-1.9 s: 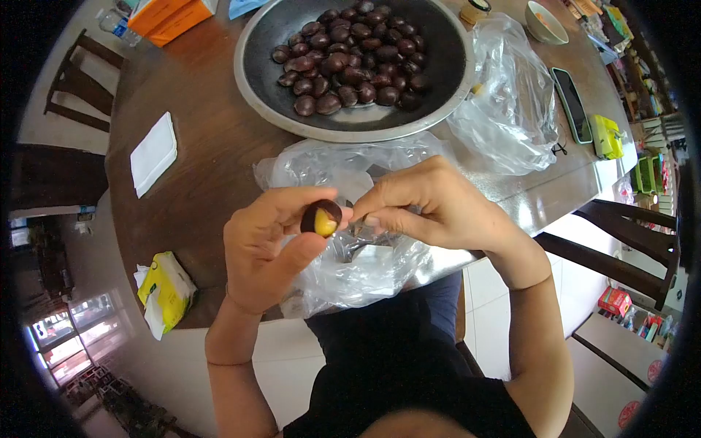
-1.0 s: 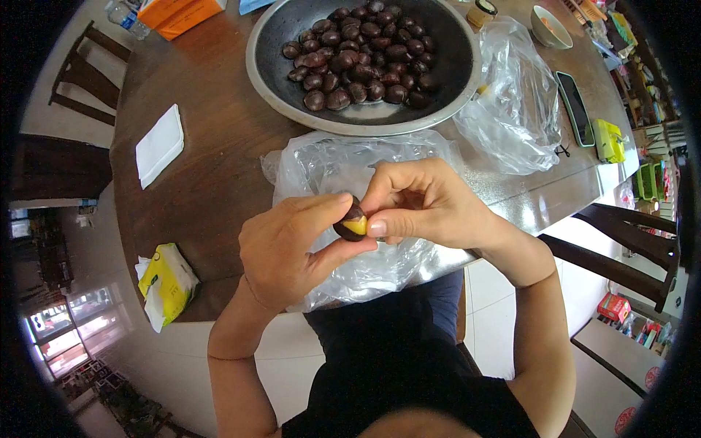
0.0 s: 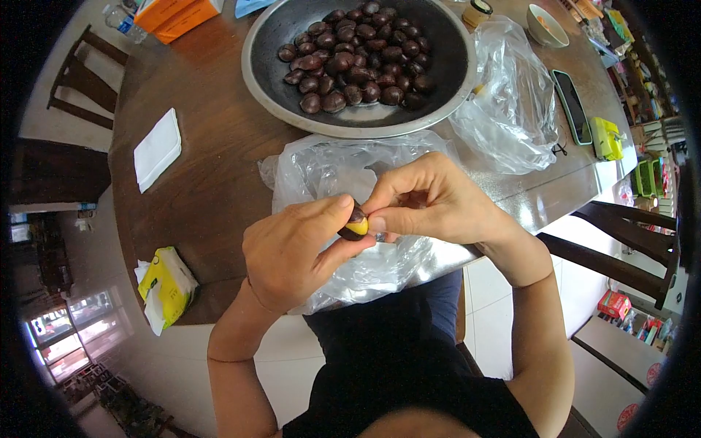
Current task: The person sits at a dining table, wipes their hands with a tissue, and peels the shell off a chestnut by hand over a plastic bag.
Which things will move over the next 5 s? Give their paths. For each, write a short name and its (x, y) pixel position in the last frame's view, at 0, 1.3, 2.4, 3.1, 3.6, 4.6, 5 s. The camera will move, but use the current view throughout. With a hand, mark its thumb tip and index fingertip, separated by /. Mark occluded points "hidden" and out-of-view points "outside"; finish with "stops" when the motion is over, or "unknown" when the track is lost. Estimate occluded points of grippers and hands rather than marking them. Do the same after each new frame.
left hand: (364, 241)/(349, 201) (366, 241)/(359, 186) (367, 236)/(365, 187) (365, 230)/(365, 188) (362, 227)/(359, 188) (361, 235)/(347, 187) (357, 239)/(336, 188)
right hand: (373, 227)/(364, 226) (374, 208)/(379, 200) (378, 208)/(380, 202) (368, 209)/(386, 202) (375, 191)/(371, 196) (376, 201)/(385, 201) (372, 222)/(366, 197)

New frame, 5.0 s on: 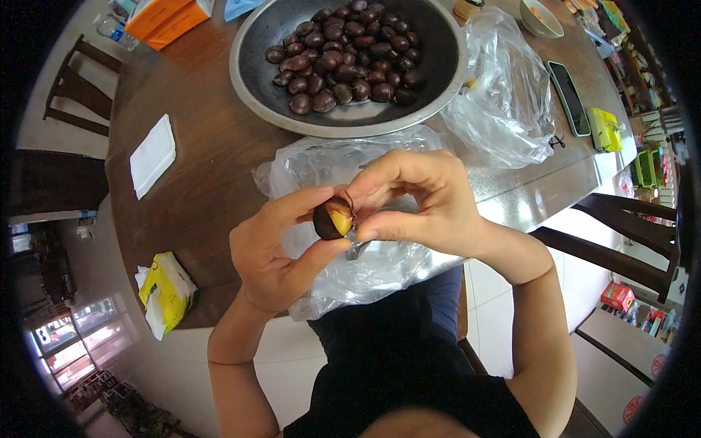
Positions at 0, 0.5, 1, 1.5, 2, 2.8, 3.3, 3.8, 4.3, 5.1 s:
partly peeled chestnut: (333, 219) (341, 222) (340, 221) (340, 235) (336, 241) (325, 227) (338, 215) (337, 218) (340, 218) (333, 238)
left hand: (347, 240)/(324, 190) (355, 243)/(332, 198) (346, 238)/(343, 194) (324, 248)/(345, 210) (324, 260)/(347, 209) (337, 252)/(325, 193) (345, 222)/(345, 188) (344, 227)/(337, 193) (354, 239)/(343, 192) (344, 276)/(345, 210)
right hand: (360, 224)/(353, 198) (362, 212)/(373, 207) (372, 213)/(384, 206) (376, 204)/(386, 204) (382, 197)/(388, 199) (368, 210)/(368, 197) (352, 210)/(358, 207) (361, 214)/(359, 209) (362, 213)/(365, 215) (353, 256)/(348, 234)

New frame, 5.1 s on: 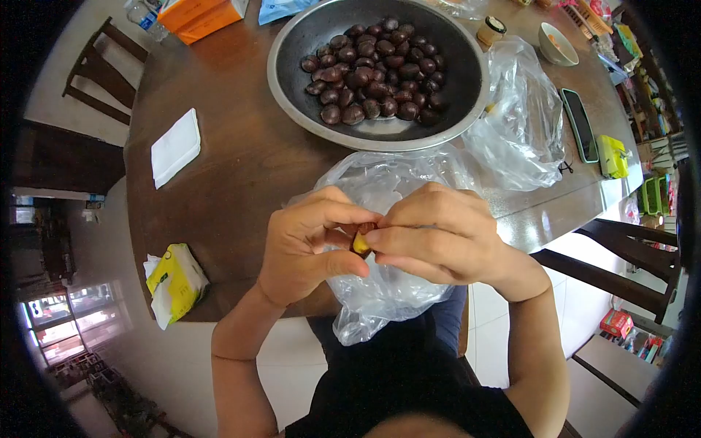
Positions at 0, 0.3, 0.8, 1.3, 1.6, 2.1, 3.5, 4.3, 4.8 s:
partly peeled chestnut: (364, 240) (368, 238) (371, 245) (371, 238) (366, 244) (328, 230) (341, 173) (370, 232) (367, 243)
left hand: (370, 276)/(375, 216) (378, 271)/(375, 216) (378, 273)/(381, 220) (372, 273)/(380, 213) (358, 272)/(380, 215) (344, 265)/(318, 189) (359, 194)/(334, 154) (399, 269)/(358, 199) (392, 277)/(360, 220)
right hand: (380, 258)/(380, 237) (384, 250)/(384, 246) (389, 252)/(398, 247) (391, 257)/(401, 255) (394, 268)/(409, 255) (398, 243)/(402, 231) (365, 241)/(361, 236) (397, 254)/(397, 232) (391, 257)/(396, 240)

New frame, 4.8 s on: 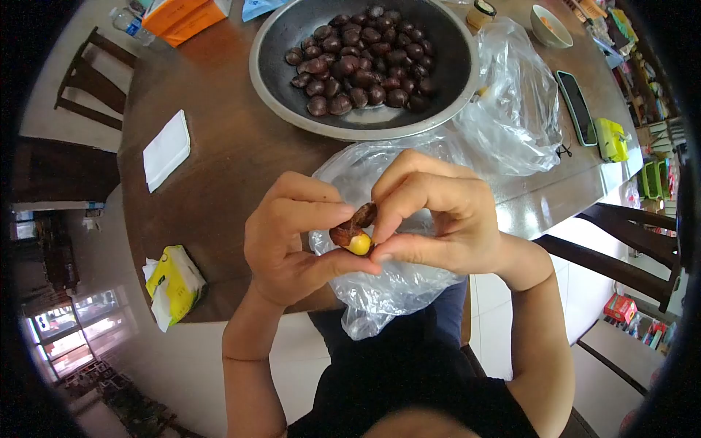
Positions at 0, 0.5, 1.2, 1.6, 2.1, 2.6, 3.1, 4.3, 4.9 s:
partly peeled chestnut: (353, 237) (356, 234) (360, 201) (363, 209) (366, 209) (373, 211) (375, 215) (352, 215) (355, 222)
left hand: (381, 270)/(344, 213) (378, 262)/(351, 213) (368, 227)/(351, 194) (367, 224)/(368, 214) (366, 227)/(372, 223) (371, 228)/(386, 225) (373, 235)/(386, 231) (352, 234)/(330, 213) (341, 214)/(354, 186)
right hand: (378, 250)/(382, 233) (379, 244)/(389, 232) (376, 217)/(368, 197) (379, 213)/(365, 201) (388, 212)/(380, 198) (386, 219)/(379, 200) (390, 215)/(379, 200) (376, 222)/(384, 213) (363, 237)/(374, 226)

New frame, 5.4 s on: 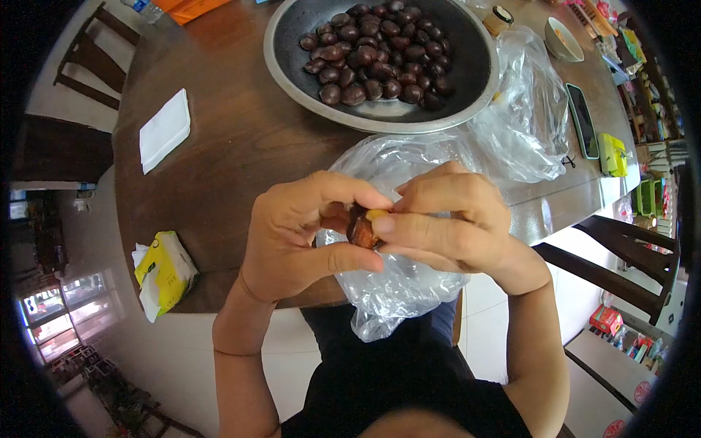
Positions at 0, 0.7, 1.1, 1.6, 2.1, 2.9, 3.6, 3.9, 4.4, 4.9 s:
partly peeled chestnut: (367, 227) (375, 239) (380, 238) (379, 226) (354, 227) (273, 152) (245, 225) (242, 221) (257, 226) (267, 229)
clear plastic bag with shell scraps: (399, 227) (399, 227) (399, 227) (399, 227) (399, 227) (298, 185) (267, 195) stops
left hand: (384, 286)/(373, 204) (370, 270)/(393, 214) (383, 270)/(391, 210) (391, 267)/(373, 186) (364, 279)/(333, 174) (275, 170)/(273, 142) (270, 263)/(236, 193) (278, 244)/(226, 209) (289, 242)/(243, 215) (296, 246)/(252, 216)
right hand: (389, 242)/(382, 222) (400, 247)/(395, 233) (394, 250)/(393, 237) (418, 223)/(435, 198) (424, 300)/(429, 243) (340, 218)/(323, 152) (276, 249)/(252, 216) (277, 252)/(256, 228) (285, 240)/(279, 225) (293, 246)/(292, 230)

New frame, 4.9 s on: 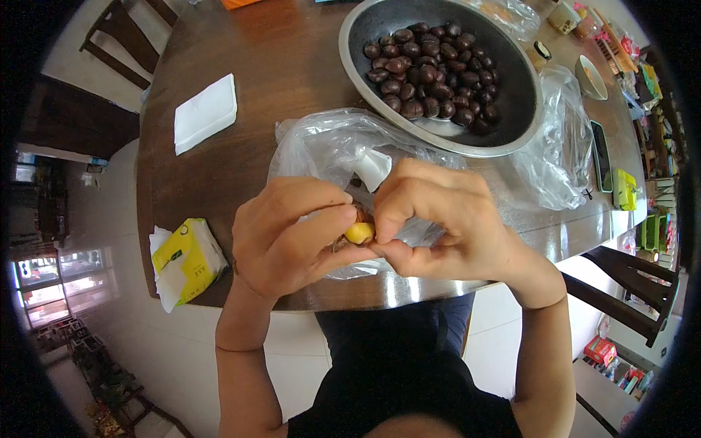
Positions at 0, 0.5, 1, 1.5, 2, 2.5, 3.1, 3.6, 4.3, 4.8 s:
partly peeled chestnut: (359, 228) (367, 235) (358, 231) (359, 225) (354, 215) (356, 223) (363, 214) (359, 207) (369, 206) (361, 216)
left hand: (378, 248)/(358, 213) (388, 255)/(370, 215) (384, 253)/(355, 208) (384, 247)/(357, 206) (365, 228)/(343, 195) (379, 239)/(355, 195) (367, 236)/(358, 192) (369, 224)/(360, 191) (362, 238)/(360, 193) (359, 235)/(357, 186)
right hand: (382, 247)/(390, 231) (392, 246)/(400, 232) (386, 236)/(379, 213) (389, 226)/(401, 222) (384, 263)/(389, 247) (376, 249)/(385, 215) (388, 226)/(401, 222) (380, 259)/(388, 230) (387, 226)/(401, 210) (382, 236)/(382, 205)

